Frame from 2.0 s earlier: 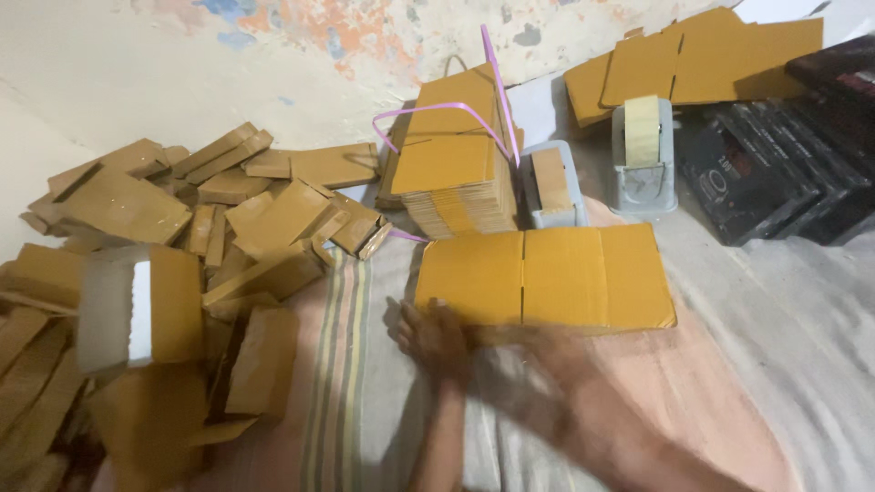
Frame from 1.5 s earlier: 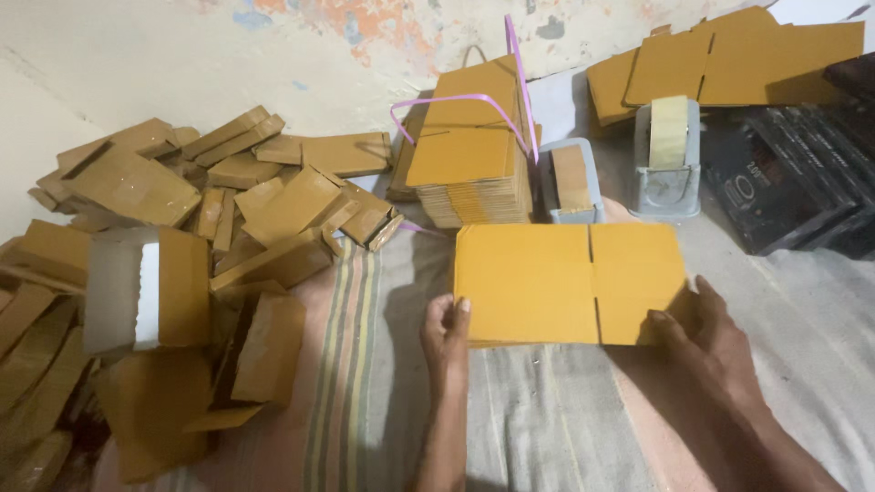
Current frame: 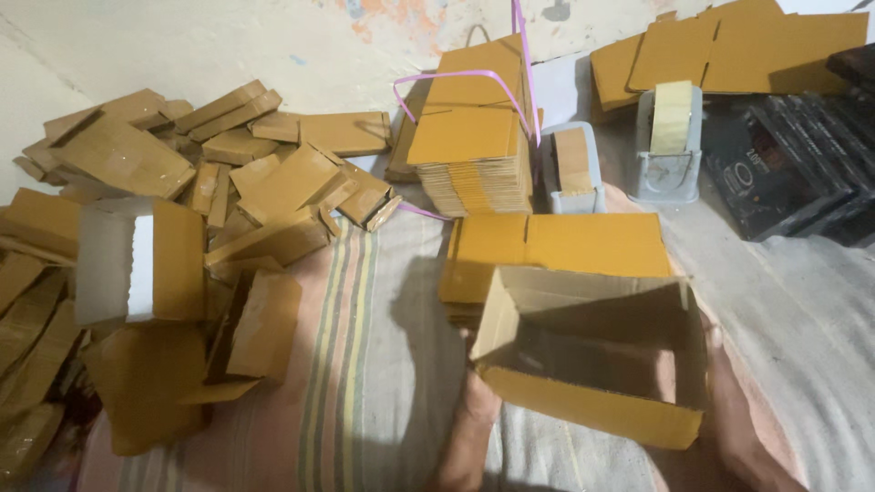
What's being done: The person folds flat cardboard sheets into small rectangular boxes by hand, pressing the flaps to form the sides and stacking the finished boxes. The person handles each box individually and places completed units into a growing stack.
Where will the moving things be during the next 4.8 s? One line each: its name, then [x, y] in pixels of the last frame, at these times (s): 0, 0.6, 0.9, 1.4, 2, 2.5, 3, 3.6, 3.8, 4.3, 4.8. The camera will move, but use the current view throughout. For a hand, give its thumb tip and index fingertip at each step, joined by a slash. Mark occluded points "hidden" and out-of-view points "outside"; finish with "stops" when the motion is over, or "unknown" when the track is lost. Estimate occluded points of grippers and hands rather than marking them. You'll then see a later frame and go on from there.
yellow-brown cardboard box blank: [591, 355] [565, 343] [567, 344] [564, 358] stops
left hand: [468, 327]/[499, 305] [468, 353]/[482, 299] [500, 337]/[482, 293] [452, 356]/[500, 312] [513, 343]/[507, 303] [531, 373]/[503, 309] [569, 345]/[540, 293] [581, 333]/[562, 287] [587, 340]/[578, 293] [556, 341]/[536, 298] [528, 359]/[506, 321]
right hand: [712, 334]/[679, 322] [650, 310]/[652, 277] [620, 333]/[632, 283] [670, 368]/[612, 316] [616, 349]/[604, 295] [509, 394]/[517, 320] [558, 417]/[597, 312] [613, 380]/[600, 315] [615, 383]/[601, 316] [612, 382]/[604, 314] [619, 382]/[602, 314]

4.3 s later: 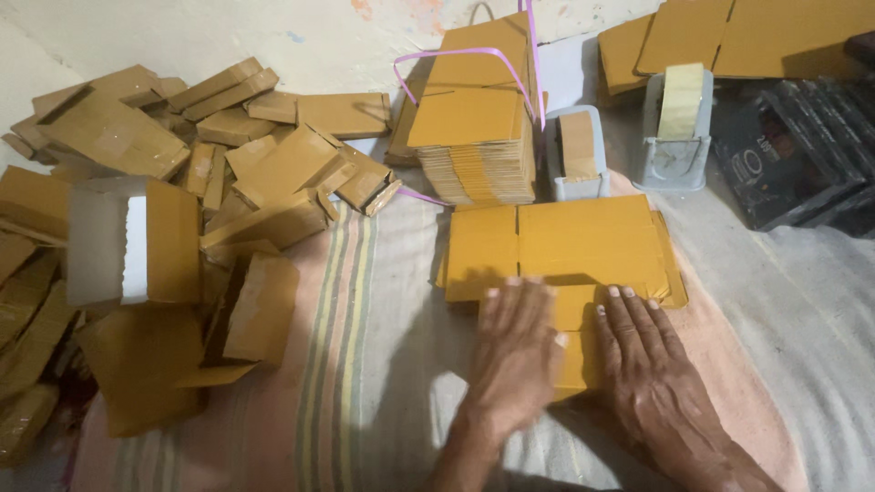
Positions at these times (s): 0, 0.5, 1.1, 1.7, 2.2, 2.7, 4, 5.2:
left hand: [556, 330]/[537, 285] [527, 346]/[506, 309] [585, 354]/[569, 315] [547, 333]/[532, 290] [559, 345]/[532, 292] [589, 408]/[550, 288] [561, 380]/[522, 307] [486, 350]/[497, 318]
right hand: [612, 370]/[606, 302] [619, 371]/[604, 303] [611, 371]/[607, 306] [552, 397]/[581, 302] [538, 391]/[561, 282] [562, 376]/[565, 288] [591, 397]/[612, 294] [556, 397]/[582, 299]

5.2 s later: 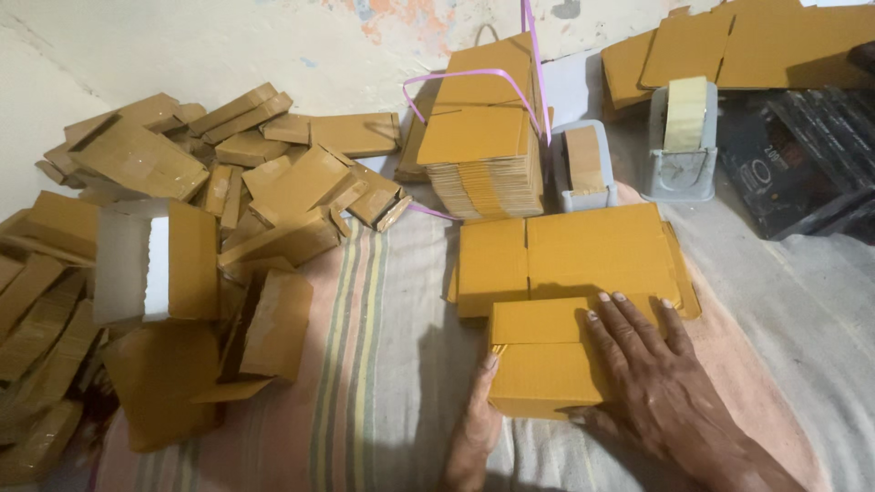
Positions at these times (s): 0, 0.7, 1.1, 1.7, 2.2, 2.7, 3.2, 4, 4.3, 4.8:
yellow-brown cardboard box blank: [580, 357] [578, 356] [577, 357] [578, 359] [576, 362] [602, 373] [588, 378] [577, 378] [581, 379] [586, 379]
left hand: [498, 364]/[508, 331] [567, 344]/[542, 304] [583, 338]/[550, 298] [577, 341]/[543, 299] [568, 323]/[514, 292] [606, 339]/[562, 304] [564, 322]/[546, 323] [549, 318]/[530, 315] [565, 330]/[549, 324] [575, 325]/[559, 333]
right hand: [569, 410]/[593, 311] [579, 418]/[598, 312] [585, 402]/[603, 311] [675, 334]/[640, 287] [677, 354]/[648, 316] [656, 336]/[663, 296] [611, 328]/[629, 320] [594, 331]/[613, 321] [591, 336]/[612, 325] [593, 332]/[610, 318]

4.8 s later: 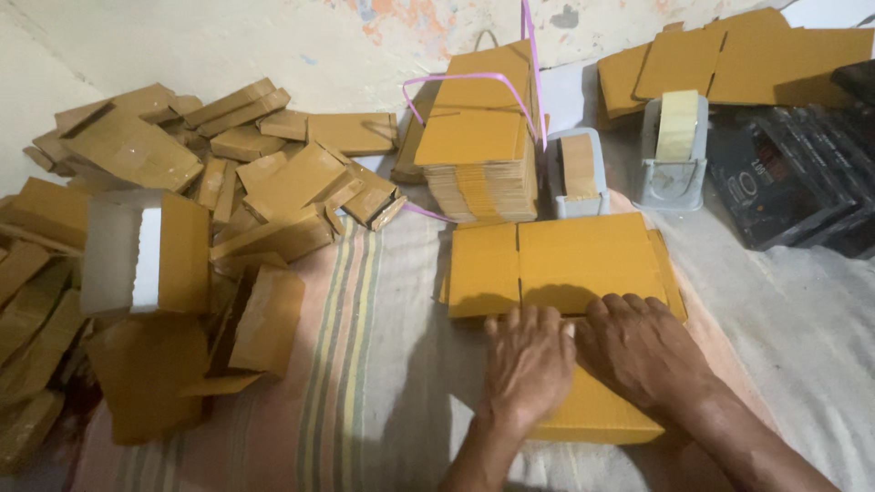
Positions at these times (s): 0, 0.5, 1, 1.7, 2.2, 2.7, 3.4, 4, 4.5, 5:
yellow-brown cardboard box blank: [574, 381] [576, 381] [576, 379] [593, 377] [602, 398] [600, 391] [591, 361] [591, 374] stops
left hand: [565, 328]/[549, 336] [572, 338]/[556, 327] [552, 354]/[543, 313] [548, 437]/[534, 348] [515, 367]/[529, 345] [487, 347]/[512, 367] [534, 331]/[505, 303] [490, 368]/[528, 333] [536, 358]/[530, 328] [506, 361]/[506, 330]
right hand: [582, 335]/[599, 321] [589, 339]/[603, 322] [607, 346]/[610, 305] [655, 448]/[623, 346] [675, 406]/[661, 294] [667, 359]/[687, 335] [644, 339]/[648, 318] [676, 378]/[625, 337] [625, 373]/[632, 316] [514, 385]/[519, 329]

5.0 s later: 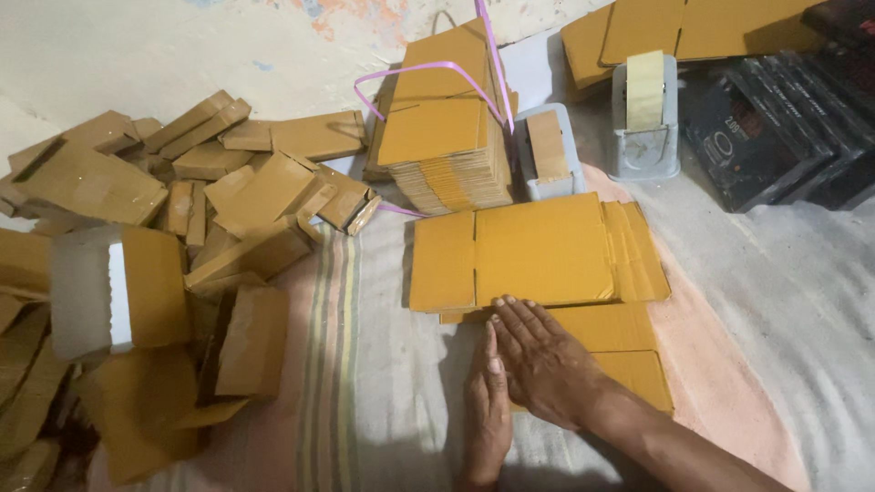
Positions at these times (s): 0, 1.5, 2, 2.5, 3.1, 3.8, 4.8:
left hand: [492, 358]/[491, 324] [597, 350]/[586, 307] [574, 336]/[551, 305] [542, 315]/[526, 308] [539, 323]/[530, 321] [546, 328]/[545, 322] [547, 313]/[523, 310]
right hand: [506, 378]/[506, 320] [609, 361]/[610, 307] [587, 359]/[597, 297] [588, 357]/[590, 296] [553, 331]/[559, 320] [560, 324]/[573, 318] [557, 329]/[578, 307]

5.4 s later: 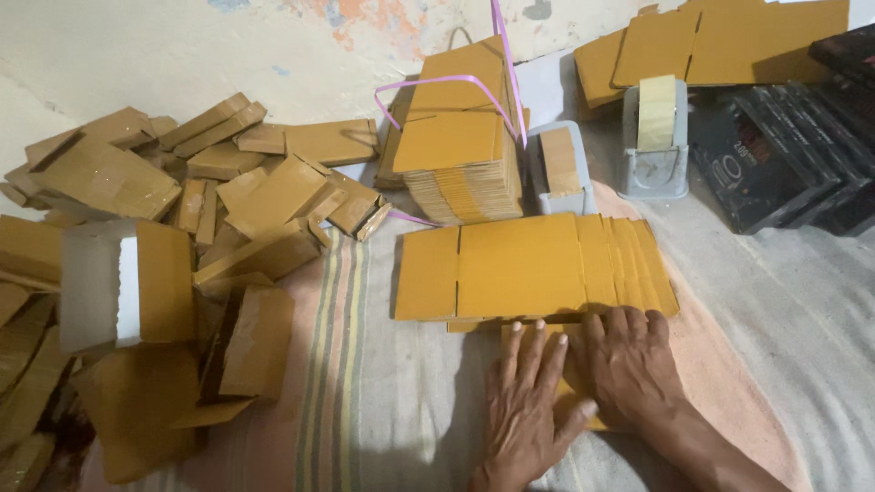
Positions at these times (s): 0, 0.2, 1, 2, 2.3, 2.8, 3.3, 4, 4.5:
left hand: [591, 407]/[552, 335] [596, 445]/[555, 340] [564, 435]/[532, 347] [572, 434]/[553, 361] [580, 434]/[551, 357] [577, 399]/[551, 344] [570, 389]/[536, 338] [573, 372]/[536, 326] [570, 375]/[539, 330]
right hand: [577, 355]/[588, 310] [574, 368]/[589, 308] [617, 413]/[604, 343] [608, 428]/[589, 356] [585, 419]/[585, 347] [582, 406]/[588, 340] [580, 396]/[604, 328] [580, 401]/[594, 330] [582, 396]/[591, 330]

